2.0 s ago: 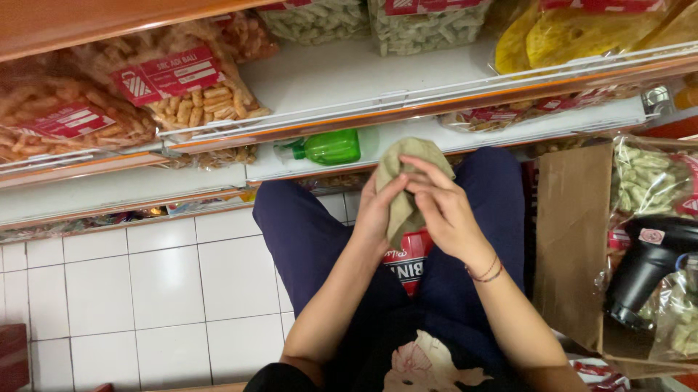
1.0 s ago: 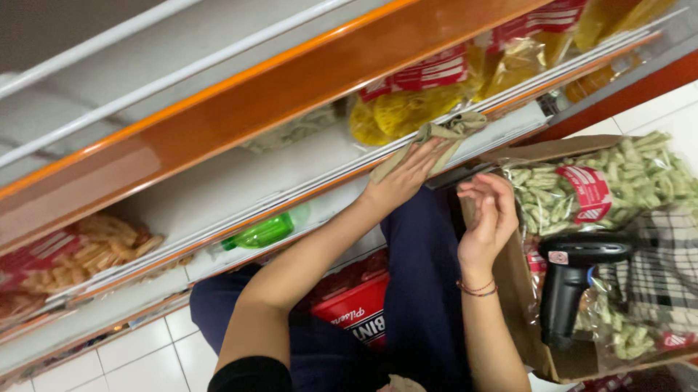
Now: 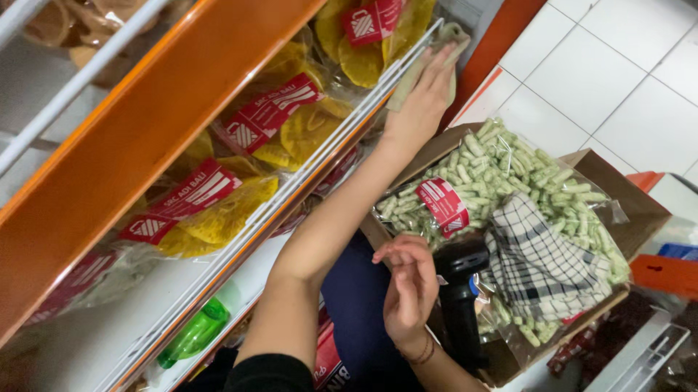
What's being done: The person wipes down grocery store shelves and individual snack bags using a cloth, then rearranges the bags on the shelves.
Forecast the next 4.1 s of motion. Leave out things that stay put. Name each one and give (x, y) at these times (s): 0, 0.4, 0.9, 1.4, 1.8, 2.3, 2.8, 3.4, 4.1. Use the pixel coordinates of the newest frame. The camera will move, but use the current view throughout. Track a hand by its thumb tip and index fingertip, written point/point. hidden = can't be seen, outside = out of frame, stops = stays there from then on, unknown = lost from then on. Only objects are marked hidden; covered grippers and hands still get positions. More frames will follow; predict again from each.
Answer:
olive green cloth: (434, 60) (474, 163) (466, 186) (468, 168) (468, 168) (468, 168) (468, 168) (468, 168) hidden
black and white checkered cloth: (540, 259) (540, 259) (540, 259) (540, 264) (531, 247) (276, 270) (241, 206) (169, 303) (160, 326)
left hand: (437, 92)/(448, 50) (457, 150)/(472, 123) (472, 188)/(469, 159) (463, 224)/(484, 193) (448, 286)/(445, 252) (290, 283)/(275, 255) (257, 208)/(275, 183) (194, 294)/(194, 275) (186, 313)/(192, 295)
right hand: (402, 271)/(397, 248) (482, 269)/(511, 236) (510, 270)/(513, 259) (541, 300)/(540, 303) (530, 271)/(564, 250) (379, 311)/(365, 264) (335, 272)/(325, 255) (265, 253)/(254, 243) (178, 356)/(161, 352)

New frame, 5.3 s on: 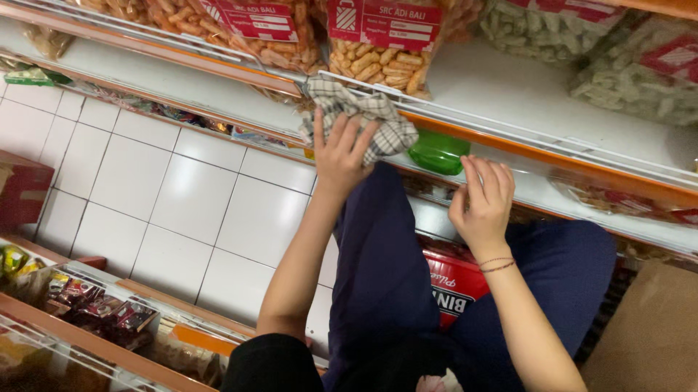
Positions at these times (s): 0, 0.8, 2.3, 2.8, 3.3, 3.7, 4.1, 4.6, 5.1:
black and white checkered cloth: (356, 120) (343, 116) (465, 155) (683, 207) outside outside outside outside outside
left hand: (377, 151)/(380, 122) (366, 153)/(364, 119) (470, 161)/(488, 149) (676, 213)/outside outside outside outside outside outside
right hand: (466, 188)/(464, 160) (462, 187)/(462, 161) (529, 212)/(538, 195) (688, 268)/outside outside outside outside outside outside

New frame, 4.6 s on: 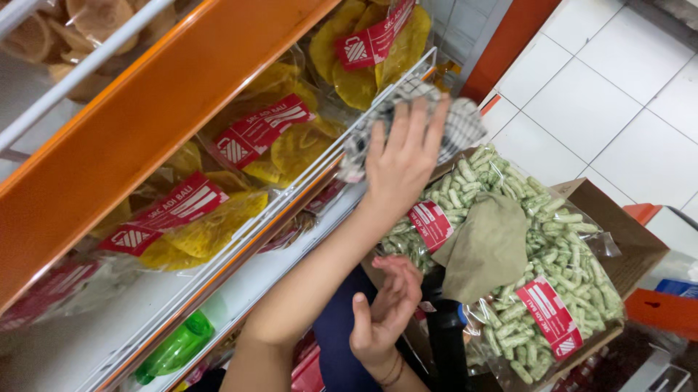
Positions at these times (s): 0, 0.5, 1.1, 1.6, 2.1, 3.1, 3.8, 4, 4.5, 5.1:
black and white checkered cloth: (412, 128) (396, 121) (276, 240) (206, 316) outside outside outside outside outside outside
left hand: (428, 131)/(436, 93) (406, 121)/(425, 79) (294, 242)/(299, 211) (226, 296)/(222, 283) (168, 375)/(159, 378) outside outside outside outside (468, 309)/(475, 267)
right hand: (359, 291)/(404, 262) (354, 294)/(391, 265) (332, 289)/(349, 259) (293, 311)/(289, 283) (234, 369)/(216, 351) outside outside outside outside/(357, 362) (541, 391)/(586, 368)

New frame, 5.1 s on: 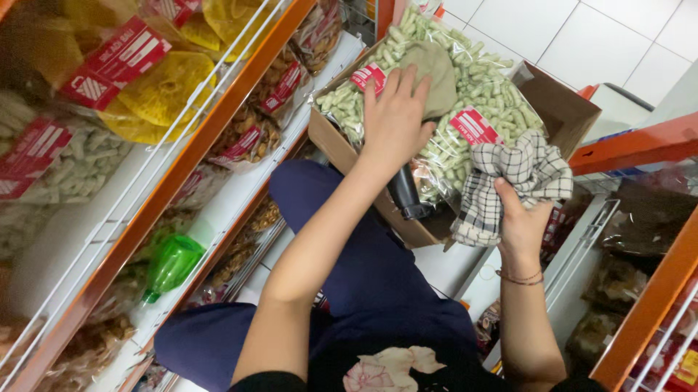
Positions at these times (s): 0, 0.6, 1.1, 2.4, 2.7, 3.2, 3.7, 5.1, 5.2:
olive green cloth: (430, 76) (365, 95) (334, 158) (405, 95) (399, 92) (398, 115) (305, 188) (165, 279) (202, 263)
black and white checkered cloth: (510, 185) (499, 132) (410, 98) (439, 83) stops
clear bag of green snack sticks with red label: (464, 142) (464, 142) (464, 142) (484, 157) (492, 154) (503, 209) (399, 189) (264, 298) (265, 289)
left hand: (428, 126)/(425, 78) (337, 112)/(347, 98) (301, 167)/(321, 145) (389, 93)/(394, 74) (381, 94)/(393, 77) (377, 125)/(390, 106) (319, 219)/(317, 179) (195, 335)/(129, 323) (230, 324)/(180, 301)
right hand: (498, 182)/(533, 154) (482, 131)/(515, 97) (423, 109)/(419, 66) (433, 187)/(431, 175) (493, 192)/(493, 188) (632, 213)/(603, 210) (531, 159)/(440, 101) (252, 288)/(215, 270) (245, 275)/(210, 259)

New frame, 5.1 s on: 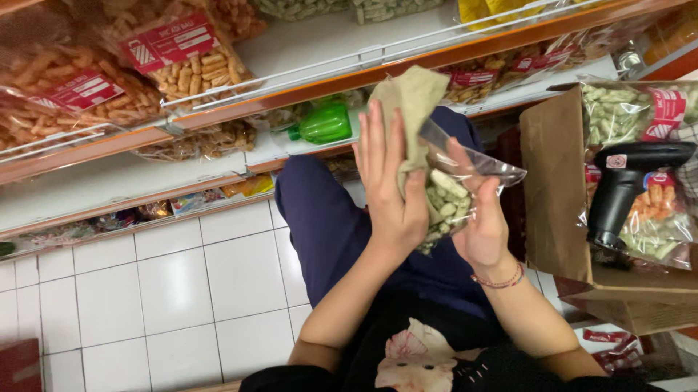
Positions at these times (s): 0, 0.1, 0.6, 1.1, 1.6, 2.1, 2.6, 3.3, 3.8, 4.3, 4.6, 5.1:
olive green cloth: (412, 114) (436, 129) (413, 220) (414, 252) (439, 206) (459, 134) (500, 78) (594, 222) outside (674, 222) stops
black and white checkered cloth: (690, 174) (690, 174) (690, 174) (690, 174) (690, 174) (690, 174) (690, 174) (690, 174) (690, 174) (683, 186) outside outside
clear bag of green snack sticks with red label: (449, 196) (457, 191) (478, 145) (455, 148) (468, 150) (481, 156) (532, 146) outside outside outside outside outside
left hand: (422, 171)/(409, 117) (441, 187)/(444, 137) (409, 249)/(417, 220) (421, 214)/(408, 180) (415, 238)/(439, 225) (468, 187)/(425, 131) (491, 100)/(494, 61) (573, 228)/(601, 209) (643, 251)/(693, 244) (650, 178)/outside (682, 167)/outside outside
right hand: (495, 177)/(446, 142) (499, 163)/(450, 131) (608, 116)/(568, 67) (550, 139)/(539, 100) (495, 158)/(477, 148) (513, 170)/(488, 137) (601, 171)/(558, 130) outside outside outside outside outside

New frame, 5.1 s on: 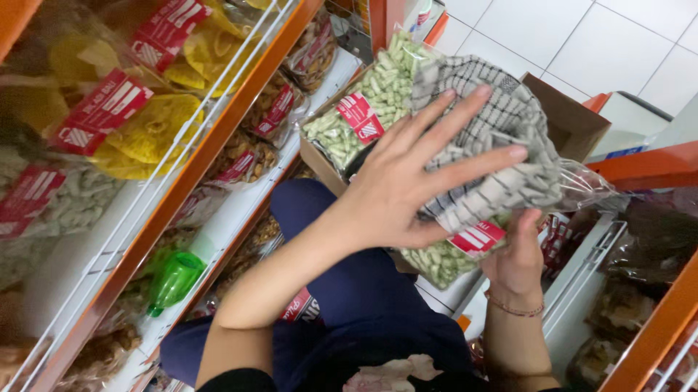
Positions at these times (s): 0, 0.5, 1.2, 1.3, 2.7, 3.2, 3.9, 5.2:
black and white checkered cloth: (485, 142) (346, 164) (242, 291) (236, 320) (178, 387) outside outside outside
clear bag of green snack sticks with red label: (474, 223) (412, 224) (299, 186) (270, 208) (212, 262) (267, 279) (216, 310) (97, 350)
left hand: (448, 207)/(487, 158) (374, 233)/(363, 172) (251, 298)/(246, 269) (236, 341)/(239, 286) (233, 366)/(228, 364) (100, 389)/outside outside outside/(65, 381)
right hand: (537, 211)/(511, 166) (440, 212)/(403, 189) (366, 187)/(334, 140) (306, 221)/(290, 177) (279, 333)/(236, 273) (313, 306)/(269, 271) (254, 340)/(222, 305) (154, 351)/(114, 283)

